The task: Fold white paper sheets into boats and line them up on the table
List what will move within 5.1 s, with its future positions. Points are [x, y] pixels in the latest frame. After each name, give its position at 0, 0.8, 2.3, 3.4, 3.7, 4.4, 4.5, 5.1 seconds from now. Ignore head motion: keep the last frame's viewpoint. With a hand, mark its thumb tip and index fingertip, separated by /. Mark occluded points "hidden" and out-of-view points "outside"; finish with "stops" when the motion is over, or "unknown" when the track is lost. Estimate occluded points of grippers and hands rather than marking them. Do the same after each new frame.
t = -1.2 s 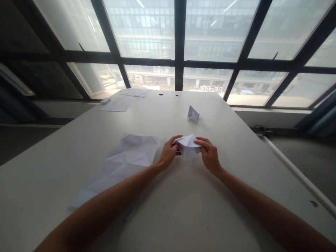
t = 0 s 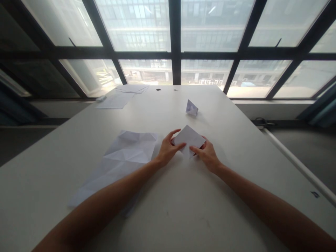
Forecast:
folded white paper boat: [188, 140] [190, 139] [188, 139] [189, 145] [191, 141] [186, 140] [188, 141] [189, 154]
left hand: [187, 143]/[181, 130] [178, 145]/[184, 136] [182, 141]/[183, 141] [185, 150]/[185, 146] [184, 146]/[188, 141] [180, 136]/[183, 136] [186, 143]/[183, 136] [191, 149]/[184, 155]
right hand: [190, 147]/[194, 138] [205, 142]/[198, 139] [197, 142]/[197, 143] [190, 151]/[191, 145] [195, 144]/[196, 134] [191, 147]/[187, 139] [193, 145]/[188, 140] [190, 147]/[192, 152]

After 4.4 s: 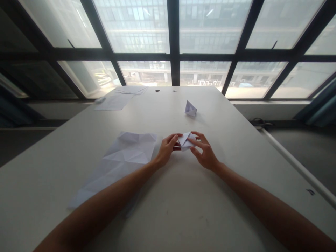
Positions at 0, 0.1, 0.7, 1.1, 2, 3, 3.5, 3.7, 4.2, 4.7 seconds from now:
folded white paper boat: [185, 141] [187, 141] [188, 154] [189, 158] [183, 138] [187, 151] [188, 152] [188, 151] [189, 149] [187, 146]
left hand: [179, 137]/[182, 136] [186, 143]/[182, 136] [190, 149]/[183, 155] [190, 149]/[181, 156] [168, 129]/[171, 127] [186, 149]/[185, 133] [187, 151]/[187, 152] [185, 150]/[187, 149] [183, 151]/[189, 145] [182, 146]/[186, 143]
right hand: [190, 148]/[186, 139] [192, 145]/[188, 141] [189, 147]/[192, 152] [188, 148]/[195, 154] [199, 137]/[200, 139] [193, 142]/[193, 144] [192, 148]/[195, 148] [194, 147]/[197, 147] [197, 148]/[195, 141] [193, 145]/[193, 141]

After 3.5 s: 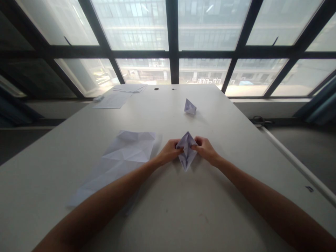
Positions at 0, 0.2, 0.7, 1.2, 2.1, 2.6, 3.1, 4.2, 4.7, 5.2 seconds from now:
folded white paper boat: [187, 150] [187, 149] [189, 147] [187, 144] [205, 105] stops
creased white paper sheet: [119, 161] [119, 161] [119, 161] [119, 161] [119, 161] [119, 161] [119, 161] [158, 155] [189, 157] [188, 158]
left hand: [186, 150]/[186, 150] [185, 148]/[186, 147] [182, 149]/[189, 143] [182, 145]/[185, 142] [180, 139]/[183, 136] [181, 140]/[184, 136] [137, 129]/[142, 128] [134, 137]/[137, 131] [175, 135]/[178, 132] [189, 148]/[188, 136]
right hand: [192, 147]/[194, 146] [193, 145]/[197, 146] [196, 147]/[195, 139] [193, 144]/[192, 139] [211, 102]/[212, 104] [214, 105]/[215, 107] [162, 146]/[164, 152] [180, 131]/[181, 133] [206, 137]/[207, 139] [186, 139]/[186, 131]

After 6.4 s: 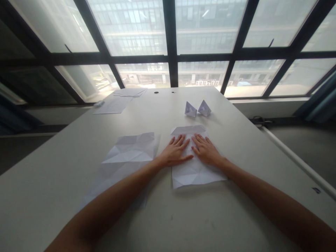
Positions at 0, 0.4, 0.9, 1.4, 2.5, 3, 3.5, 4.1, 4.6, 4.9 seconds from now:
creased white paper sheet: [194, 157] [193, 151] [192, 146] [191, 140] [190, 151] [192, 149] [194, 148] [195, 147] [189, 148] [180, 151]
left hand: [192, 157]/[190, 139] [191, 153]/[188, 140] [177, 133]/[177, 136] [170, 131]/[167, 125] [188, 150]/[185, 138] [185, 147]/[184, 136] [188, 148]/[185, 136] [188, 149]/[185, 137] [187, 147]/[187, 136] [167, 133]/[169, 125]
right hand: [193, 147]/[193, 137] [194, 144]/[195, 135] [203, 135]/[206, 132] [206, 134]/[209, 127] [194, 147]/[194, 137] [200, 142]/[202, 133] [207, 136]/[207, 130] [205, 135]/[204, 131] [200, 134]/[193, 135] [186, 157]/[180, 149]

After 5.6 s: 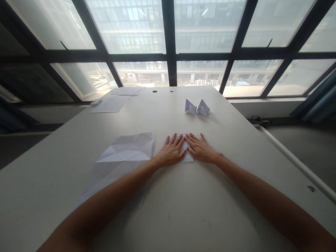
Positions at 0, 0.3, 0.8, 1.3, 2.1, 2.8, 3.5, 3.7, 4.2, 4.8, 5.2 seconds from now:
left hand: [186, 151]/[185, 138] [186, 151]/[185, 138] [186, 151]/[186, 138] [185, 147]/[184, 136] [175, 132]/[174, 126] [186, 148]/[190, 143] [188, 152]/[189, 140] [188, 152]/[189, 140] [186, 151]/[189, 140] [189, 151]/[190, 138] [189, 152]/[190, 139]
right hand: [187, 148]/[184, 137] [189, 160]/[187, 144] [191, 154]/[188, 138] [187, 155]/[183, 141] [187, 148]/[185, 145] [199, 141]/[198, 138] [190, 148]/[190, 137] [198, 141]/[200, 133] [201, 135]/[199, 129] [191, 149]/[187, 138] [207, 137]/[202, 134]

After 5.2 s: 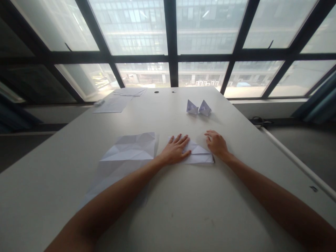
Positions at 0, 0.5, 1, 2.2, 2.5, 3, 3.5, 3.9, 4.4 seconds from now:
creased white paper sheet: [194, 152] [190, 152] [188, 147] [194, 151] [196, 153] [196, 152] [193, 146] stops
left hand: [191, 152]/[191, 139] [190, 150]/[190, 138] [180, 141]/[177, 129] [194, 157]/[195, 142] [194, 158]/[197, 144] [194, 161]/[198, 146] [193, 155]/[194, 150] [185, 145]/[191, 143] [186, 146]/[184, 136]
right hand: [208, 137]/[203, 134] [192, 150]/[185, 144] [195, 146]/[190, 141] [196, 145]/[195, 146] [198, 143]/[190, 138] [199, 145]/[191, 137] [196, 158]/[194, 152] [199, 145]/[196, 143] [196, 146]/[194, 141]

